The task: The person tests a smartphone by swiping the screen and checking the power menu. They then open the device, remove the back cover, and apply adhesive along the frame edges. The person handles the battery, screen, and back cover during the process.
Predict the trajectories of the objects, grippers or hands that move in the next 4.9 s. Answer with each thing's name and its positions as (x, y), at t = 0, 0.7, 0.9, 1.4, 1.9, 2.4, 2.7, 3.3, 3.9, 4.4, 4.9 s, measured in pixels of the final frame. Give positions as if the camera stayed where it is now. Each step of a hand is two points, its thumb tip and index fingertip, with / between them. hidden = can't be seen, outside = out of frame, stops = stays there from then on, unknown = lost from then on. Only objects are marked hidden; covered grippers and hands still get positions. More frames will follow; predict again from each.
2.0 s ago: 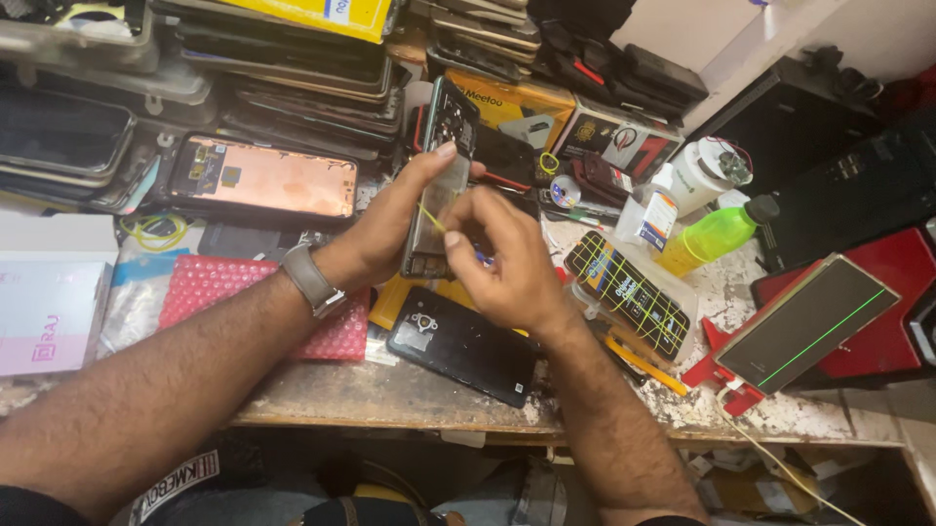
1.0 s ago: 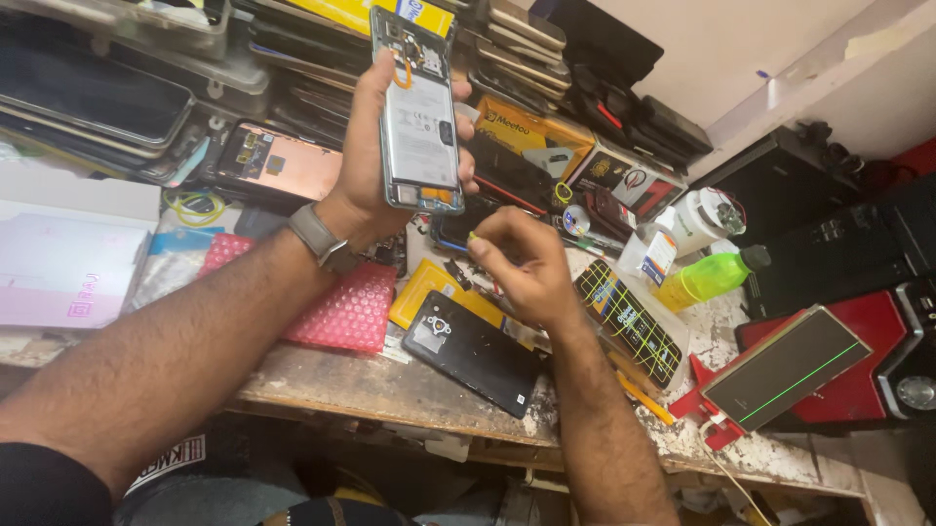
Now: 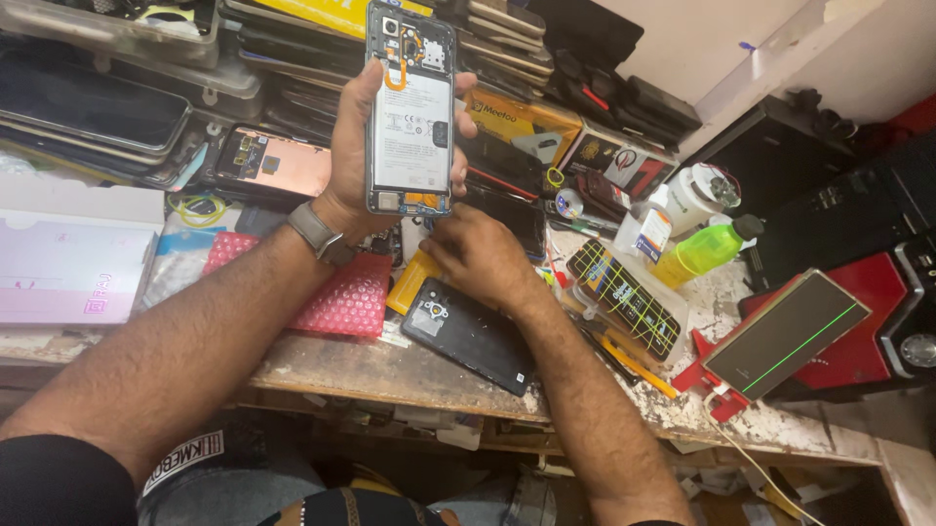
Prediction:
opened phone frame with battery: (409, 111) (407, 124) (409, 133) (413, 133) (415, 132) (415, 131) (420, 130) (409, 119) (415, 123) (425, 137) (424, 134)
left hand: (367, 59)/(472, 81) (369, 71)/(459, 96) (370, 81)/(461, 105) (379, 84)/(462, 108) (376, 83)/(463, 107) (376, 78)/(466, 102) (384, 82)/(468, 102) (371, 71)/(464, 91) (396, 94)/(451, 91) (421, 119)/(448, 92) (415, 114)/(451, 91)
right hand: (425, 249)/(436, 243) (433, 240)/(446, 203) (438, 236)/(438, 212) (440, 235)/(440, 213) (441, 235)/(439, 212) (443, 236)/(443, 218) (443, 235)/(431, 215) (439, 237)/(466, 210) (462, 212)/(462, 205) (458, 220)/(459, 213) (466, 217)/(463, 211)

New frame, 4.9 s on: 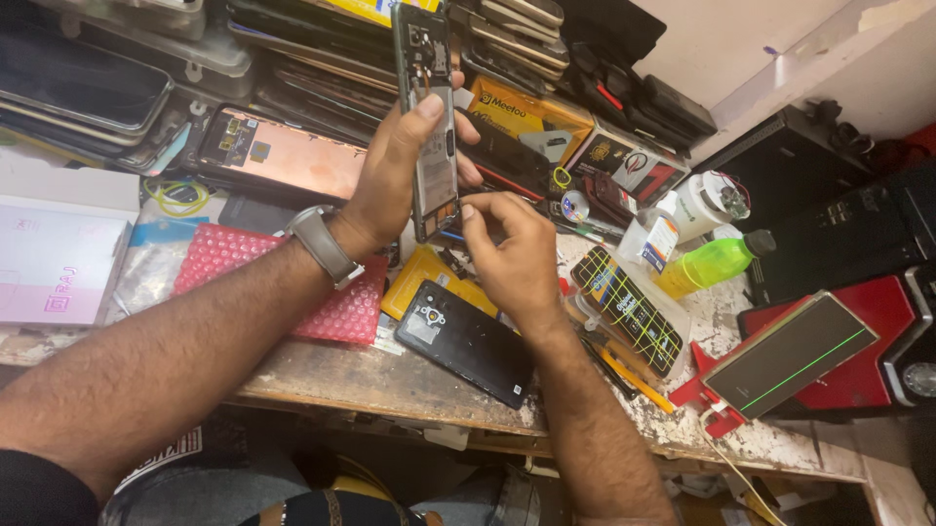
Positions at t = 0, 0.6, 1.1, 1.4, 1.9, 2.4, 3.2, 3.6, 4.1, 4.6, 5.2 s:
opened phone frame with battery: (430, 124) (421, 112) (418, 104) (416, 101) (432, 115) (436, 118) (445, 125) (451, 132) (452, 139) (442, 133) (442, 126)
left hand: (423, 102)/(460, 80) (406, 87)/(468, 69) (389, 67)/(474, 63) (386, 62)/(477, 59) (442, 95)/(435, 81) (469, 132)/(428, 73) (473, 133)/(448, 82) (478, 143)/(455, 89) (477, 148)/(452, 96) (472, 146)/(425, 78) (475, 157)/(396, 44)
right hand: (470, 212)/(467, 205) (469, 203)/(458, 205) (470, 204)/(452, 199) (467, 209)/(450, 198) (458, 207)/(455, 193) (434, 226)/(444, 190) (463, 210)/(445, 172) (465, 215)/(455, 158) (465, 221)/(464, 156) (460, 222)/(462, 163) (450, 228)/(465, 171)

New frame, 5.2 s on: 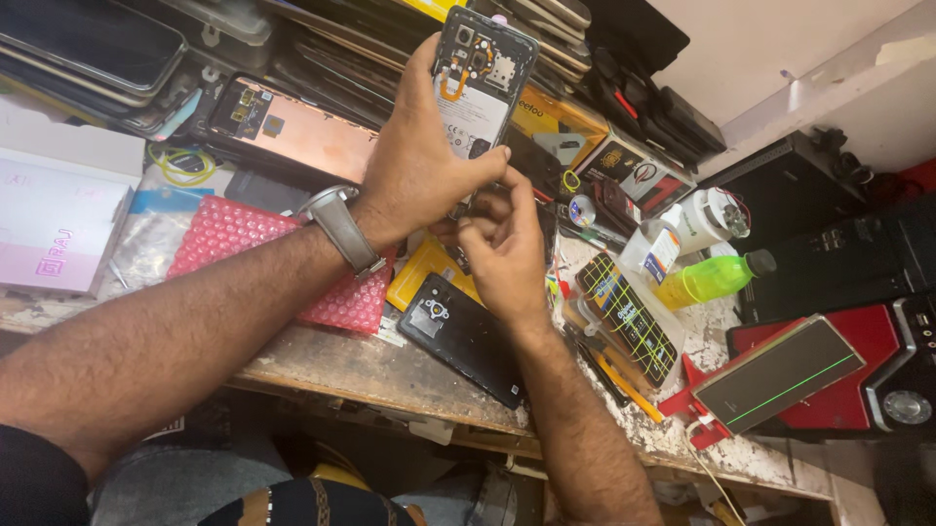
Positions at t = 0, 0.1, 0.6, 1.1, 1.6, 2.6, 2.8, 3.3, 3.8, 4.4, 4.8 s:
opened phone frame with battery: (471, 117) (471, 115) (474, 115) (467, 108) hidden hidden (83, 216) (364, 389) (365, 461) (366, 480) (364, 488)
copper-backed display panel: hidden hidden hidden (490, 164) (404, 194) (282, 285) stops
left hand: (500, 151)/(436, 28) (499, 151)/(434, 30) (502, 152)/(439, 27) (500, 132)/(451, 56) (398, 30)/(378, 35) unknown
right hand: (466, 221)/(486, 165) (463, 220)/(483, 164) (463, 217)/(477, 171) (481, 203)/(486, 169) (466, 221)/(454, 194) (466, 268)/(467, 244) (479, 354)/(485, 332) (457, 447)/(466, 430) (477, 407)/(477, 381) (455, 399)/(449, 382) (444, 394)/(444, 392)

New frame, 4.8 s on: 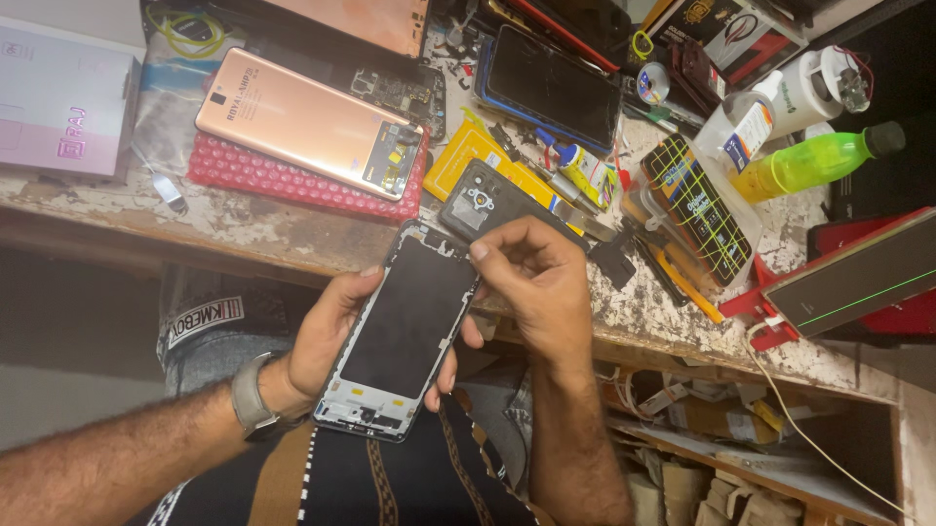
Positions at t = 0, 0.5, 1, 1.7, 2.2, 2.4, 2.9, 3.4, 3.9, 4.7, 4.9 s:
opened phone frame with battery: (398, 330) (400, 341) (404, 346) (408, 347) (415, 335) (405, 330) (431, 280) (400, 209) (401, 203) (392, 208) (391, 213)
left hand: (378, 265)/(469, 295) (389, 268)/(472, 309) (405, 280)/(473, 341) (404, 275)/(491, 316) (389, 246)/(484, 301) (395, 239)/(466, 288) (404, 199)/(468, 218) (339, 122)/(456, 154) (331, 122)/(455, 149) (301, 136)/(449, 142) (302, 138)/(448, 150)
right hand: (479, 249)/(480, 249) (478, 250)/(471, 240) (470, 255)/(472, 244) (598, 246)/(585, 265) (518, 285)/(523, 247) (436, 321)/(431, 265) (395, 391)/(370, 339) (439, 371)/(439, 358) (408, 368)/(394, 345) (417, 361)/(442, 281) (405, 366)/(447, 263)

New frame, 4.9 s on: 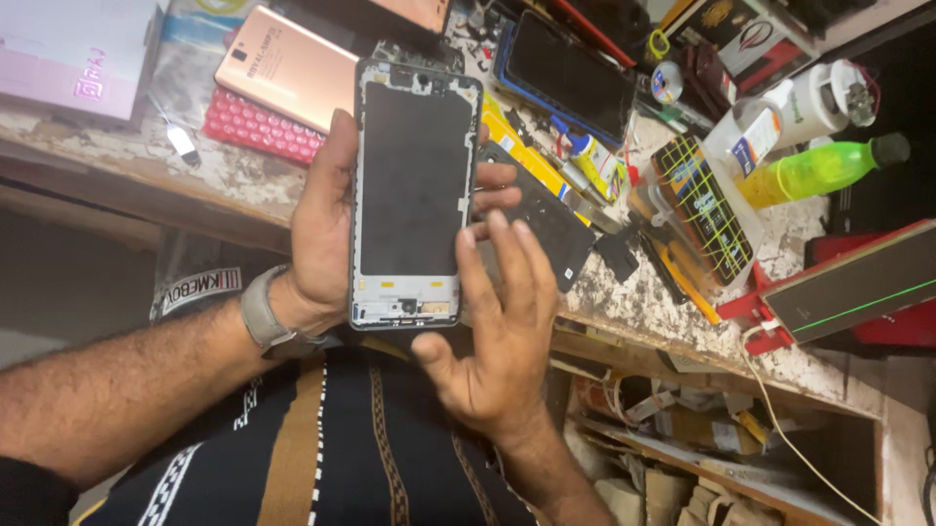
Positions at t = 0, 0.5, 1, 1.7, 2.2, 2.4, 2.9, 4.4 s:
opened phone frame with battery: (415, 197) (408, 218) (426, 263) (425, 292) (422, 295) (427, 297) (424, 296) (423, 305)
left hand: (336, 119)/(474, 140) (338, 124)/(473, 151) (376, 171)/(493, 207) (401, 198)/(493, 240) (402, 198)/(500, 239) (408, 211)/(494, 243) (411, 212)/(490, 247) (409, 207)/(499, 252)
right hand: (421, 343)/(466, 249) (476, 318)/(488, 289) (528, 212)/(529, 191) (526, 207)/(515, 208) (527, 215)/(517, 212) (524, 220)/(518, 212) (520, 227)/(518, 215) (531, 232)/(519, 226)

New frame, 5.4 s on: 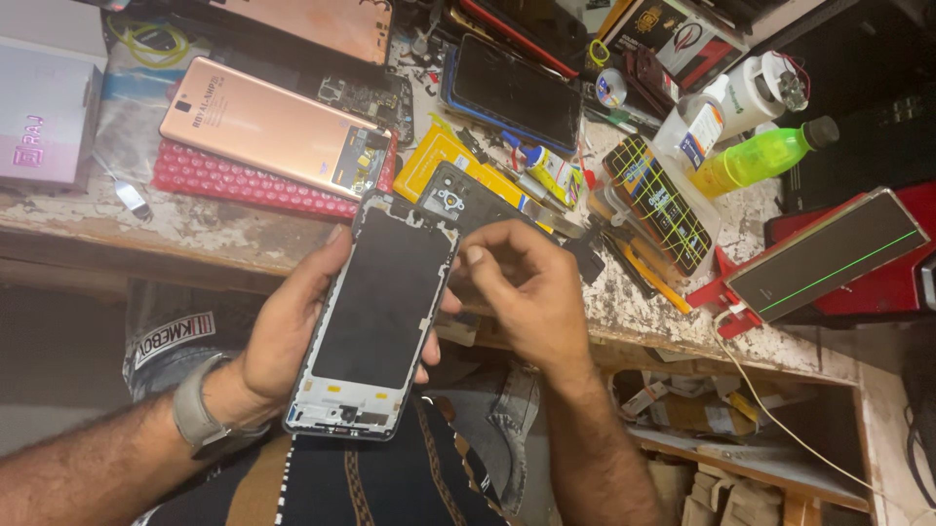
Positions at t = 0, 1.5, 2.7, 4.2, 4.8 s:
opened phone frame with battery: (371, 317) (380, 219) (373, 246) (390, 297) (394, 287)
left hand: (337, 230)/(438, 260) (401, 228)/(423, 197) (394, 257)/(414, 229) (400, 312)/(417, 290) (401, 302)/(414, 278)
right hand: (472, 250)/(467, 249) (456, 311)/(448, 277) (441, 301)/(440, 310) (447, 277)/(447, 277) (441, 291)/(446, 256)

